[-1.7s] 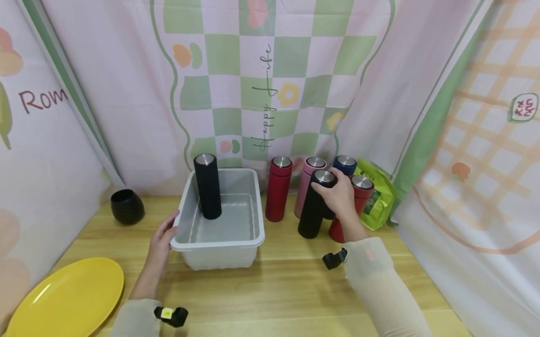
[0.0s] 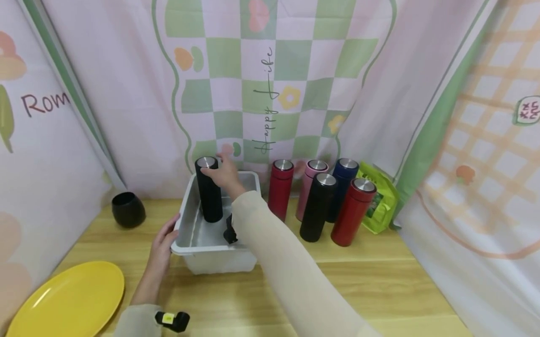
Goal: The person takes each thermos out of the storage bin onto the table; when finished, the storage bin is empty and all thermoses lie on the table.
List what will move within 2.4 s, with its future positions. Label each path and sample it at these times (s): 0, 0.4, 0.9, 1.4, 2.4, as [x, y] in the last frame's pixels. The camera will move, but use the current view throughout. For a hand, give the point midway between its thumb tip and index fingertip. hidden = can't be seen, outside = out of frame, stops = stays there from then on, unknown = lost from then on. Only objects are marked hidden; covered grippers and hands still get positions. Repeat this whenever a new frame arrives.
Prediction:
black thermos with silver lid: [209, 190] [209, 191] [210, 190] [216, 178] [258, 159]
right hand: [221, 161] [216, 164] [217, 161] [224, 144] [270, 116]

